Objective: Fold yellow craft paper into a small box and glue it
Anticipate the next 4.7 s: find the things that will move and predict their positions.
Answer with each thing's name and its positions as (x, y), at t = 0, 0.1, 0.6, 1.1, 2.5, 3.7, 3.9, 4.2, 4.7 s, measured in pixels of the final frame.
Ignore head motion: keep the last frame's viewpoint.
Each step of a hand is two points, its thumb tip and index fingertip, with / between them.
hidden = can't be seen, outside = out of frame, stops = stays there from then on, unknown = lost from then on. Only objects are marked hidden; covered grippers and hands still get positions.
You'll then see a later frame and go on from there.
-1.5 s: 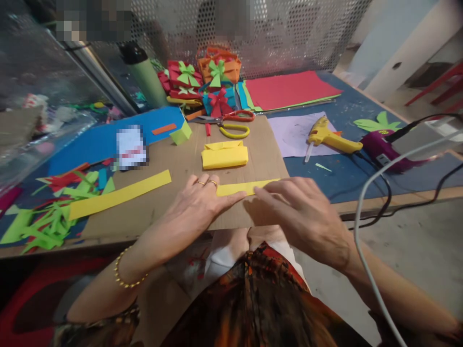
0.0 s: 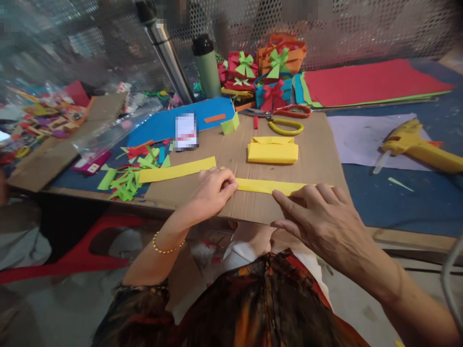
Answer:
left hand: (234, 184)/(232, 190) (234, 184)/(231, 191) (232, 185)/(232, 187) (236, 186)/(252, 181) (284, 232)/(269, 191) (263, 191)/(264, 191) (261, 187)/(260, 194) (262, 184)/(260, 191) (257, 178)/(259, 183)
right hand: (276, 220)/(275, 194) (275, 221)/(275, 194) (274, 220)/(275, 194) (274, 220)/(275, 194) (273, 219)/(274, 192) (319, 198)/(316, 202) (318, 197)/(317, 204) (316, 193)/(319, 202) (314, 184)/(313, 191)

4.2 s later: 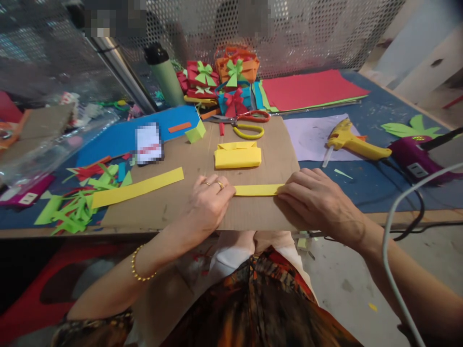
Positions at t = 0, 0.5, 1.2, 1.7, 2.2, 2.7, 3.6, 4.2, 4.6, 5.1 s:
left hand: (230, 191)/(230, 199) (226, 185)/(228, 191) (229, 187)/(243, 186) (231, 191)/(254, 188) (235, 193)/(254, 188) (233, 191)/(254, 188) (205, 189)/(209, 190) (202, 191)/(208, 196) (235, 221)/(229, 188) (234, 224)/(235, 191)
right hand: (279, 194)/(284, 201) (278, 185)/(279, 191) (279, 186)/(280, 188) (292, 178)/(288, 182) (261, 231)/(270, 189) (289, 217)/(302, 186) (243, 225)/(246, 194) (243, 225)/(247, 194) (242, 225)/(246, 195) (252, 233)/(256, 198)

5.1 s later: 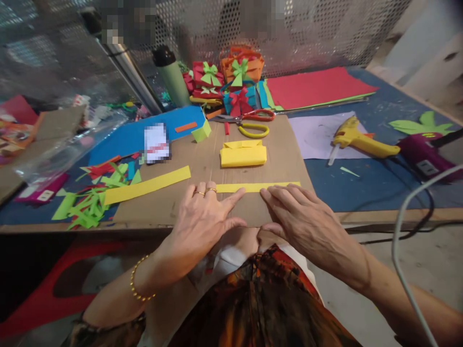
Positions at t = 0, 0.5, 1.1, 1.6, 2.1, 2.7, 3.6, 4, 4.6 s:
left hand: (240, 220)/(241, 188) (242, 220)/(242, 187) (224, 192)/(227, 191) (227, 182)/(227, 189) (225, 179)/(225, 184) (221, 188)/(230, 187) (223, 193)/(245, 184) (231, 196)/(248, 182) (192, 197)/(190, 179)
right hand: (259, 229)/(262, 195) (293, 204)/(289, 198) (275, 193)/(280, 202) (269, 188)/(276, 195) (270, 179)/(272, 185) (284, 176)/(279, 182) (278, 223)/(277, 187) (253, 222)/(256, 182) (247, 225)/(250, 186)

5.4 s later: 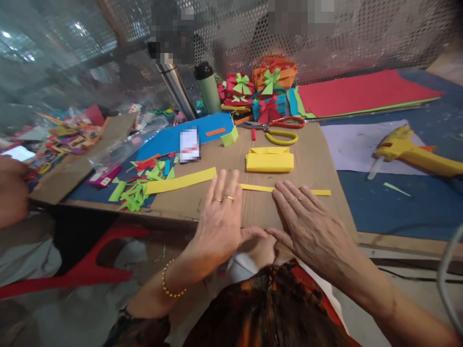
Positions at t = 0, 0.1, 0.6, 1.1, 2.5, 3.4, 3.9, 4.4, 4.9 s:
narrow folded yellow paper strip: (277, 190) (276, 188) (285, 192) (278, 189) (276, 178) (272, 159) (287, 155) (305, 129) (313, 126)
left hand: (274, 244)/(249, 184) (288, 256)/(268, 188) (296, 251)/(275, 191) (292, 249)/(276, 189) (270, 182)/(268, 189) (297, 152)/(283, 165) (300, 154)/(288, 170) (295, 152)/(286, 170) (296, 154)/(289, 172)
right hand: (267, 228)/(275, 192) (269, 229)/(276, 191) (295, 238)/(297, 198) (285, 241)/(292, 191) (316, 180)/(312, 185) (304, 109)/(312, 130) (287, 132)/(302, 155) (297, 121)/(303, 151) (302, 121)/(311, 148)

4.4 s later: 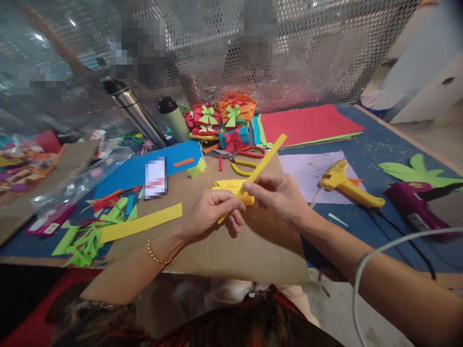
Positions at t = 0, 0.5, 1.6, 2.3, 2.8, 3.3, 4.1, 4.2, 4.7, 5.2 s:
narrow folded yellow paper strip: (252, 178) (258, 176) (239, 188) (232, 186) (227, 185) (232, 188) stops
yellow hot glue gun: (347, 186) (347, 186) (338, 178) (320, 176) (287, 160) (290, 159) (285, 165) stops
left hand: (245, 201)/(243, 213) (245, 204)/(245, 214) (243, 201)/(238, 200) (238, 197)/(232, 200) (235, 188)/(233, 194) (239, 192)/(236, 199) stops
right hand: (237, 181)/(253, 197) (245, 176)/(261, 194) (336, 183)/(351, 183) (323, 189)/(320, 187) (280, 172)/(286, 184) (282, 168)/(289, 188) (279, 172)/(288, 188) (280, 170)/(290, 187) (278, 173)/(293, 190) (280, 170)/(295, 189)

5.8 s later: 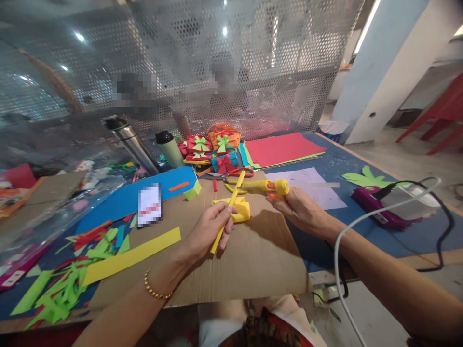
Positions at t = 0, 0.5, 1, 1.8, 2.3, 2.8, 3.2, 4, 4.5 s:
yellow hot glue gun: (267, 188) (264, 194) (262, 197) (262, 197) (262, 195) (261, 200) (259, 206) (256, 213) (254, 220)
left hand: (235, 207)/(236, 214) (235, 206)/(236, 213) (233, 205)/(234, 213) (226, 201)/(232, 208) (228, 202)/(234, 204) (227, 203)/(233, 204) (227, 202)/(235, 202) (227, 202)/(235, 200) (226, 200)/(231, 201)
right hand: (265, 195)/(280, 206) (262, 202)/(276, 212) (261, 206)/(272, 216) (260, 206)/(273, 215) (260, 204)/(273, 214) (259, 211)/(268, 218) (256, 216)/(262, 223) (256, 225)/(261, 231) (254, 230)/(257, 235)

